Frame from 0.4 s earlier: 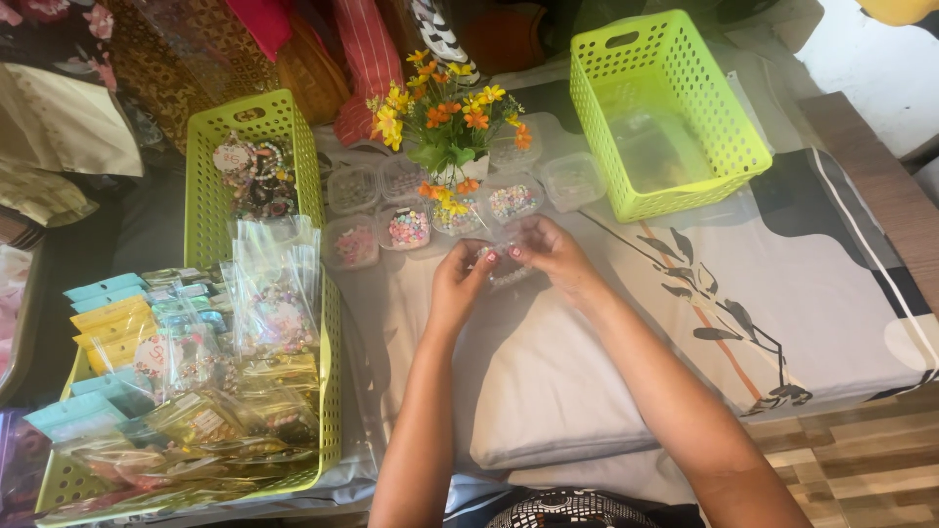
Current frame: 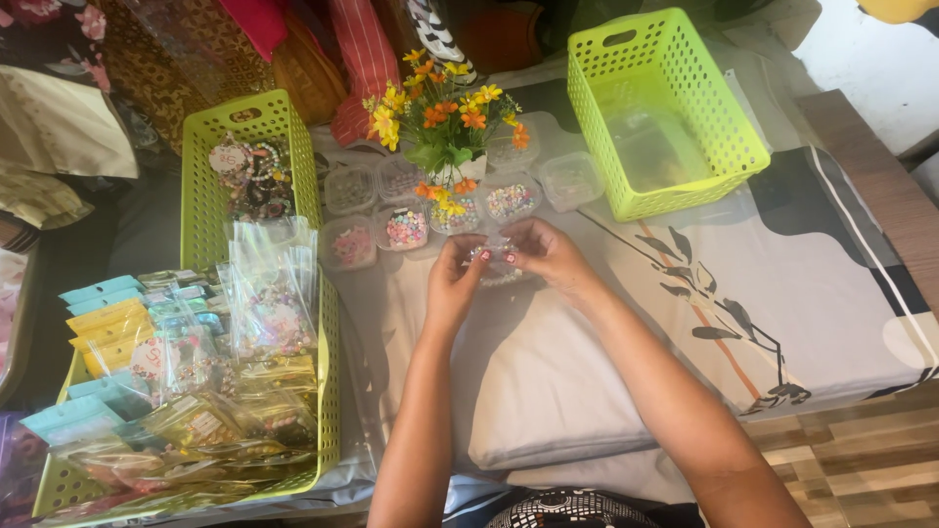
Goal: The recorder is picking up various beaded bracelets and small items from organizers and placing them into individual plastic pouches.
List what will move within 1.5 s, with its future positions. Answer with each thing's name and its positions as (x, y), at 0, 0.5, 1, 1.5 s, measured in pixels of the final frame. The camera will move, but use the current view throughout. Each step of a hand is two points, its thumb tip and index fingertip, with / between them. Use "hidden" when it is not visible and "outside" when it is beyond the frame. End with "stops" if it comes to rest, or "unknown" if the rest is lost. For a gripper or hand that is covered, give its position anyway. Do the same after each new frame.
clear plastic pouch with beaded bracelet: (499, 264) (494, 262) (368, 319) (193, 356)
left hand: (486, 255)/(482, 242) (481, 257)/(472, 245) (352, 319)/(334, 303) (156, 371)/(138, 364)
right hand: (508, 257)/(506, 235) (522, 248)/(518, 227) (538, 243)/(530, 232) (534, 244)/(526, 236)

